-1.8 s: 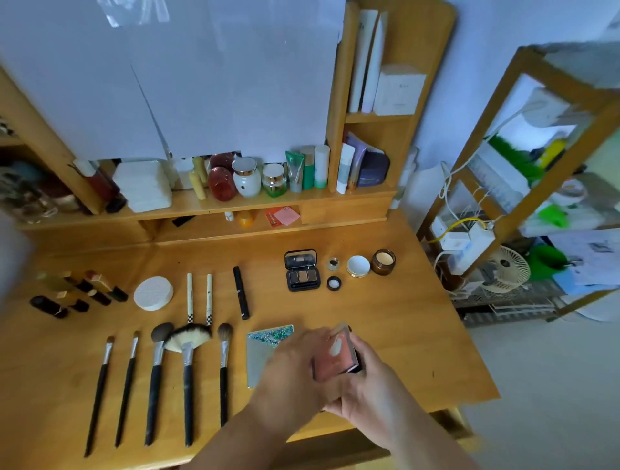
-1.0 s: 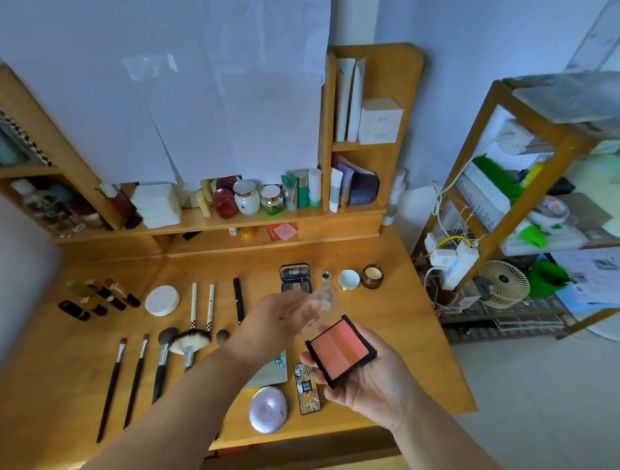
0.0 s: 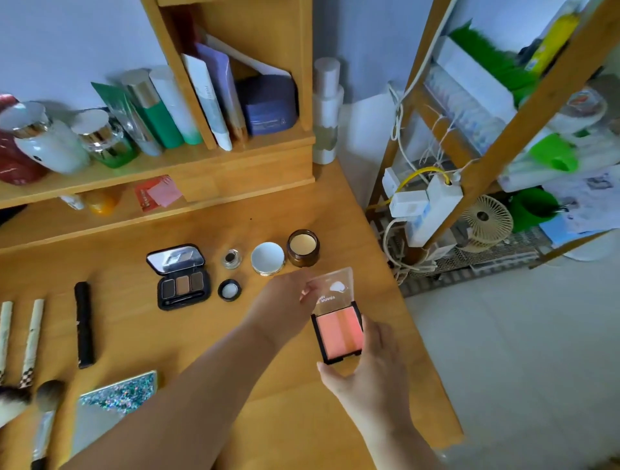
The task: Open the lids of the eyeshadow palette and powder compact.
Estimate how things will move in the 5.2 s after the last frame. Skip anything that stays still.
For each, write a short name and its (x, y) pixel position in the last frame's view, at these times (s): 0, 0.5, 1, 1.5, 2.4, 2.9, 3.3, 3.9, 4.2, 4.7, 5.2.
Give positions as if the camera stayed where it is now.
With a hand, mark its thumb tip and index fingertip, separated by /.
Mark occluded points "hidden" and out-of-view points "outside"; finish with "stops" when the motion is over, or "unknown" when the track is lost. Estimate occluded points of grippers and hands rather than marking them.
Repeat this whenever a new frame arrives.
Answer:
narrow black eyeshadow palette: outside outside outside outside (253, 393) (294, 342) stops
round lavender eyeshadow compact: outside outside outside outside outside outside outside outside outside (182, 456) (218, 438)
left hand: (314, 287)/(319, 291) (318, 301)/(314, 272) outside/(183, 418) outside/(183, 421) (224, 350)/(226, 358) (272, 300)/(272, 306) (263, 314)/(266, 287) outside outside outside outside/(207, 427)
right hand: (317, 368)/(360, 321) (324, 356)/(376, 314) (227, 437)/(221, 425) (204, 442)/(164, 469) (237, 439)/(274, 398) (287, 383)/(315, 354) (286, 392)/(316, 360) outside outside (165, 451)/(151, 418) (215, 414)/(187, 392)

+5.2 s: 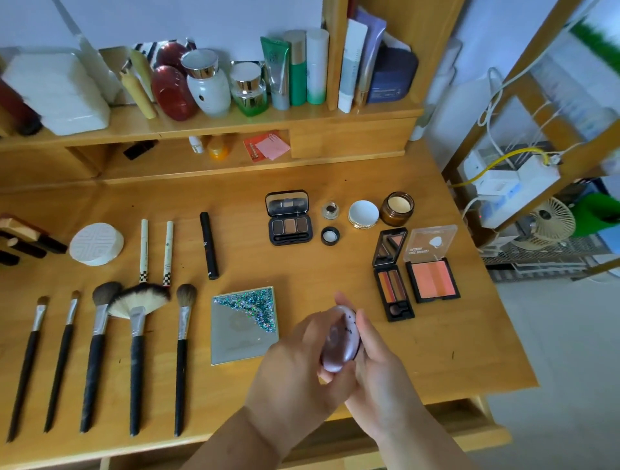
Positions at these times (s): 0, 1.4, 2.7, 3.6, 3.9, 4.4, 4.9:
round lavender eyeshadow compact: (340, 339) (361, 322) (351, 309) (344, 329) (349, 319) (350, 315) (346, 294)
left hand: (352, 368)/(354, 316) (364, 359)/(373, 305) (350, 326)/(349, 301) (323, 285)/(329, 295) (327, 271)/(337, 278) (321, 264)/(330, 271) (321, 277)/(343, 279)
right hand: (358, 310)/(327, 294) (378, 296)/(332, 310) (353, 318)/(365, 260) (348, 354)/(356, 326) (352, 349)/(373, 316) (323, 333)/(371, 301) (325, 311)/(365, 276)

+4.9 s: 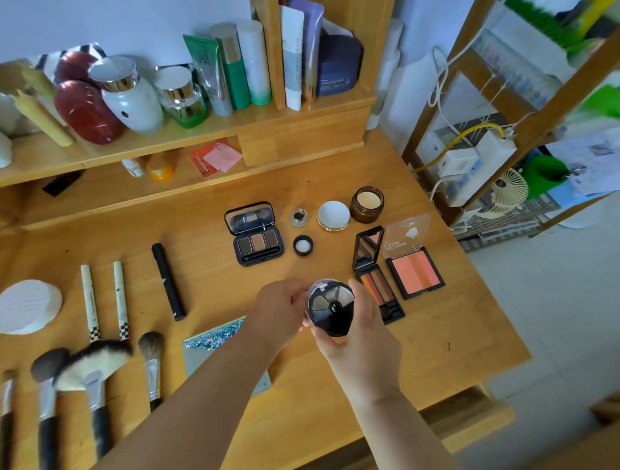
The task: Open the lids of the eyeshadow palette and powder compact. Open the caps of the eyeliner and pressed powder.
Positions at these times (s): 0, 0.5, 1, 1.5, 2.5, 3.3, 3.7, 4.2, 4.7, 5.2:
square glitter-lid eyeshadow palette: (211, 347) (211, 347) (211, 347) (232, 390) (261, 371) (263, 395) (260, 371) (271, 335) (274, 335) (274, 329)
left hand: (301, 293)/(325, 292) (291, 298)/(318, 289) (256, 400)/(225, 313) (255, 433)/(226, 335) (281, 414)/(265, 328) (192, 316)/(206, 330) (229, 300)/(239, 299) (248, 268)/(253, 264) (251, 273)/(256, 266) (195, 365)/(191, 332)
right hand: (312, 331)/(347, 284) (304, 320)/(339, 276) (293, 370)/(287, 345) (281, 359)/(268, 357) (286, 335)/(245, 358) (293, 355)/(235, 388) (298, 376)/(288, 386) (282, 385)/(309, 333) (286, 377)/(315, 333) (291, 416)/(298, 404)

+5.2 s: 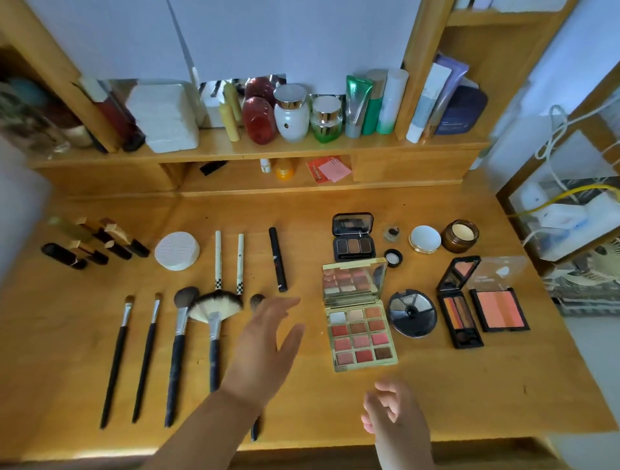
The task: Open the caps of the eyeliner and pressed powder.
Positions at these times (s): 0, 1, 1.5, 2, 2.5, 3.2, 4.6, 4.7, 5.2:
black mascara tube: (278, 259) (272, 247) (207, 289) (246, 263) (251, 260) (251, 247) (304, 220) stops
white eyeliner pen with checkered end: (240, 264) (240, 264) (240, 264) (240, 264) (240, 264) (240, 264) (240, 264) (240, 264) (228, 241)
left hand: (301, 327)/(303, 301) (164, 348)/(168, 340) (197, 252)/(213, 258) (231, 232)/(254, 241) (243, 239)/(252, 245) (258, 261)/(261, 253) (245, 247)/(252, 235) (225, 258)/(229, 246) (188, 257)/(195, 251)
right hand: (363, 398)/(370, 390) (277, 258)/(282, 264) (208, 297)/(199, 310) (248, 280)/(239, 293) (253, 275)/(244, 280) (247, 264)/(243, 252) (266, 299)/(267, 286) (256, 274)/(259, 265) (232, 253)/(234, 256)

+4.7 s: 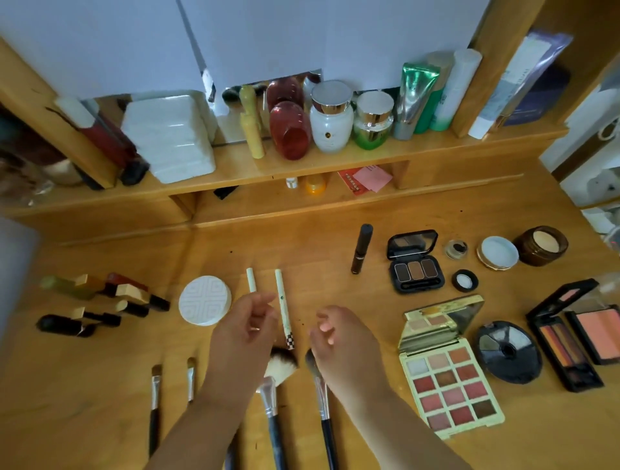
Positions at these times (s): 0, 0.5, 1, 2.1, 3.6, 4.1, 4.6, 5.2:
white eyeliner pen with checkered end: (284, 308) (256, 289) (256, 321) (327, 289) (337, 290) stops
white eyeliner pen with checkered end: (251, 280) (251, 280) (251, 280) (251, 280) (238, 296) (237, 333) (280, 315) (304, 323)
small white eyeliner cap: hidden hidden hidden (302, 295) (319, 288) stops
left hand: (273, 311)/(280, 297) (230, 317)/(238, 309) (263, 294)/(278, 301) (304, 298)/(314, 293) (217, 325)/(223, 320) (238, 296)/(252, 304) (279, 275)/(289, 282) (267, 296)/(270, 292)
right hand: (312, 323)/(311, 309) (278, 299)/(281, 303) (277, 326)/(265, 345) (327, 297)/(328, 296) (250, 306)/(260, 311) (260, 354)/(247, 373) (299, 331)/(285, 353) (314, 334)/(309, 334)

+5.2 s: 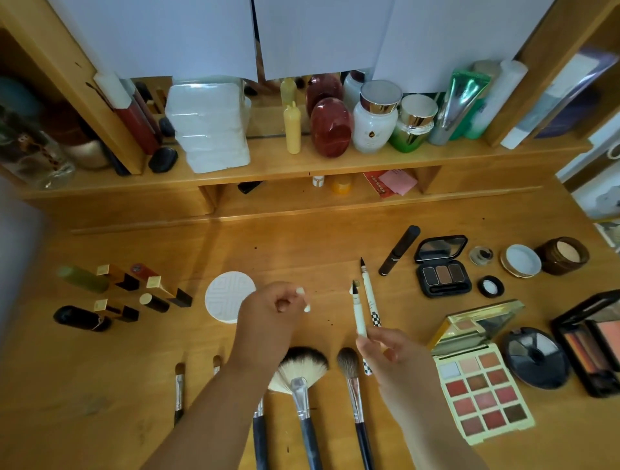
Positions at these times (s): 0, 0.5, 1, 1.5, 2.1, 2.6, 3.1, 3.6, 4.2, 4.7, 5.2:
white eyeliner pen with checkered end: (360, 322) (335, 296) (339, 296) (335, 308) stops
small white eyeliner cap: (303, 299) (315, 306) (326, 300) stops
round white pressed powder compact: (229, 296) (229, 296) (229, 296) (244, 292) (280, 334) (299, 363) (300, 362) (302, 358) (317, 381) (279, 366) (273, 297)
left hand: (305, 294)/(309, 290) (314, 308)/(320, 305) (325, 302)/(331, 300) (226, 326)/(258, 268) (300, 368)/(312, 302) (319, 391)/(325, 316) (299, 389)/(313, 320) (312, 383)/(318, 338) (311, 388)/(324, 346) (245, 328)/(265, 327) (244, 259)/(258, 258)
right hand: (356, 334)/(352, 334) (338, 306)/(341, 301) (337, 305)/(346, 297) (287, 335)/(285, 348) (297, 318)/(268, 305) (288, 375)/(274, 332) (308, 377)/(307, 303) (332, 334)/(294, 331) (311, 392)/(291, 356) (300, 385)/(295, 338) (279, 340)/(281, 313)

